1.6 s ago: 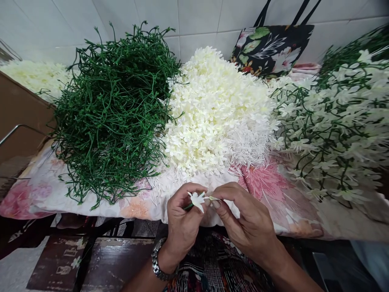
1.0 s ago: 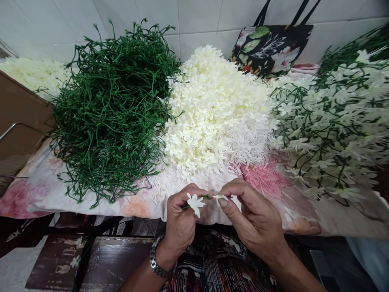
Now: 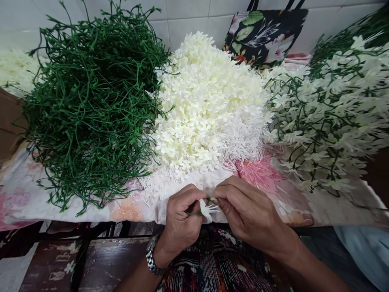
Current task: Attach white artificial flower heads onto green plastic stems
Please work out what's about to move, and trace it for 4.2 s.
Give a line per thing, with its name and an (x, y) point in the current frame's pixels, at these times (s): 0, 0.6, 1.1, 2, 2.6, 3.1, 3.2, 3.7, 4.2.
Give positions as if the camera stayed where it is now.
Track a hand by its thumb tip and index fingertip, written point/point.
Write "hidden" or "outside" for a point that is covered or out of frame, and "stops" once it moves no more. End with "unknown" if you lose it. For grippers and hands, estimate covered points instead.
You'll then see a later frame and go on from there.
green stem with white flower: (202, 208) (202, 206) (194, 200) (199, 198) hidden hidden hidden hidden hidden
left hand: (193, 216)/(216, 205) (192, 213)/(209, 207) (198, 206)/(205, 206) (197, 205)/(204, 203) unknown
right hand: (222, 197)/(214, 204) (217, 195)/(206, 200) (223, 200)/(216, 196) (215, 194)/(211, 199) outside (284, 156)/(274, 158) (251, 171)/(243, 175) (210, 197)/(203, 191) (215, 198)/(213, 200)

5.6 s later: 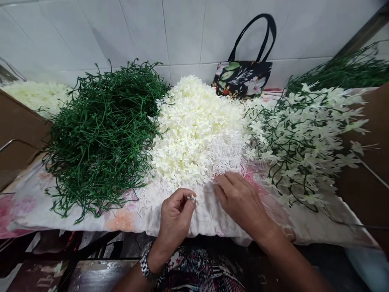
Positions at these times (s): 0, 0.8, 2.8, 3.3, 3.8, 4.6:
white flower head: (192, 199) (197, 199) hidden hidden (205, 211) (209, 206)
green plastic stem: hidden hidden hidden (67, 193) (164, 186) (185, 213)
green plastic stem: hidden hidden hidden hidden (143, 187) (151, 206)
left hand: (193, 201)/(195, 199) (196, 199)/(197, 199) (109, 179)/(115, 178) (66, 188)/(64, 188) (160, 214)/(173, 215) (142, 204)/(149, 198)
right hand: (220, 183)/(219, 190) (207, 198)/(202, 203) unknown

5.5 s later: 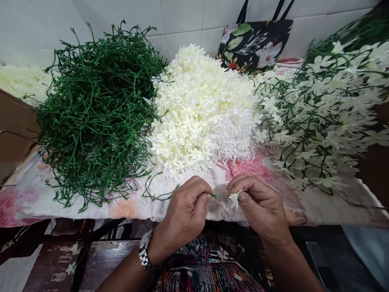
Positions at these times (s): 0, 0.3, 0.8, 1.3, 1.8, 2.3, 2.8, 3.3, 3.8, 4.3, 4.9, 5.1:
white flower head: (235, 198) (226, 207) (223, 210) (221, 205) (218, 204) (216, 204) (218, 201) (219, 203) (218, 204) (219, 206) stops
green plastic stem: (211, 195) (215, 201) (216, 204) (216, 202) (215, 202) (214, 202) (213, 203) (216, 202) (216, 203) (216, 204) (215, 206) (210, 209)
left hand: (205, 192)/(212, 202) (209, 199)/(215, 208) (209, 203)/(218, 212) (210, 201)/(219, 210) (209, 200)/(217, 211) (209, 201)/(216, 212) (210, 199)/(214, 207) (210, 201)/(219, 208) (210, 203)/(220, 213) (212, 205)/(219, 211) (208, 206)/(218, 211) (210, 204)/(219, 214)
right hand: (237, 193)/(234, 198) (228, 200)/(226, 204) (228, 206)/(223, 207) (226, 201)/(224, 205) (222, 200)/(221, 206) (219, 201)/(221, 206) (222, 202)/(223, 198) (225, 202)/(222, 205) (224, 205)/(221, 209) stops

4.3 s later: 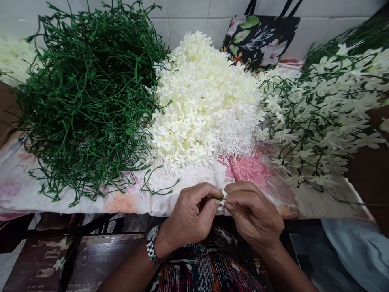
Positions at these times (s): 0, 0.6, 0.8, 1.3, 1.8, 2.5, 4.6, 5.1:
white flower head: (222, 200) (222, 203) (221, 201) (199, 199) (174, 196) (163, 179) (184, 187) (179, 180)
green plastic stem: (219, 199) (218, 200) (213, 203) (200, 212) (193, 200) (180, 170) (194, 183) (187, 176)
white flower head: hidden hidden hidden hidden hidden (197, 160) (202, 182) (199, 180)
left hand: (215, 199)/(222, 205) (211, 200)/(221, 206) (213, 199)/(222, 208) (195, 183)/(197, 182) (200, 200)/(196, 200) (186, 173)/(186, 173) (203, 183)/(198, 186) (199, 180)/(193, 184)
right hand: (227, 198)/(226, 202) (226, 201)/(225, 202) (226, 199)/(224, 203) (226, 220)/(223, 204) (216, 202)/(205, 204) (206, 157)/(204, 164) (250, 170)/(245, 177) (241, 173)/(239, 178)

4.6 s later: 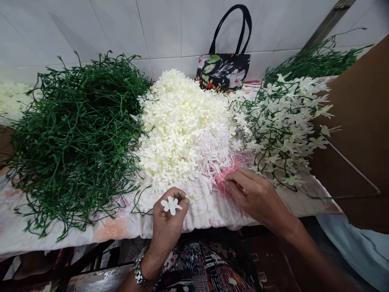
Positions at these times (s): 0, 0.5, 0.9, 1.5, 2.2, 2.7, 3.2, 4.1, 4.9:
white flower head: (171, 205) (166, 199) (165, 198) (167, 199) (174, 210) (186, 222) (171, 205) (175, 222) (185, 216)
green plastic stem: (180, 200) (173, 194) (171, 193) (176, 193) (181, 201) (193, 211) (184, 200) (189, 209) (191, 210)
white flower head: (188, 198) (185, 196) (185, 195) (188, 196) (192, 199) (197, 202) (193, 206) (202, 206) (196, 205)
left hand: (188, 199)/(184, 203) (185, 197)/(180, 201) (185, 197)/(179, 200) (186, 197)/(182, 200) (186, 202)/(188, 205) (188, 212)/(199, 212) (191, 204)/(190, 205) (190, 208)/(196, 212) (188, 212)/(195, 219)
right hand: (229, 181)/(227, 188) (222, 184)/(221, 190) (222, 188)/(220, 190) (228, 188)/(223, 186) (205, 200)/(203, 208) (205, 202)/(203, 212) (200, 205)/(195, 209) (205, 205)/(206, 213) (203, 205)/(200, 213)

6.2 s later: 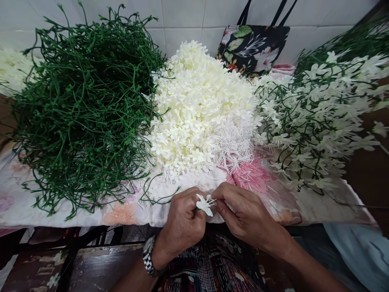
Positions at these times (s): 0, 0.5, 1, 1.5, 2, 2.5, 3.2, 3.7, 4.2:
white flower head: (204, 204) (189, 200) (194, 198) (200, 201) (198, 197) (192, 203) (199, 205) (200, 201) (196, 198)
green plastic stem: (197, 209) (198, 202) (192, 206) (194, 206) (192, 203) (189, 210) (194, 211) (194, 207) (191, 204)
left hand: (199, 209)/(202, 219) (203, 202)/(208, 207) (204, 203)/(210, 210) (202, 204)/(203, 213) (202, 200)/(200, 212) (204, 200)/(208, 209) (202, 202)/(211, 206) (198, 202)/(208, 208) (194, 201)/(199, 210)
right hand: (220, 198)/(215, 207) (218, 198)/(216, 206) (220, 200)/(216, 204) (217, 199)/(214, 209) (216, 196)/(209, 205) (220, 204)/(214, 195) (222, 198)/(216, 203) (216, 195)/(213, 202) (209, 194)/(205, 198)

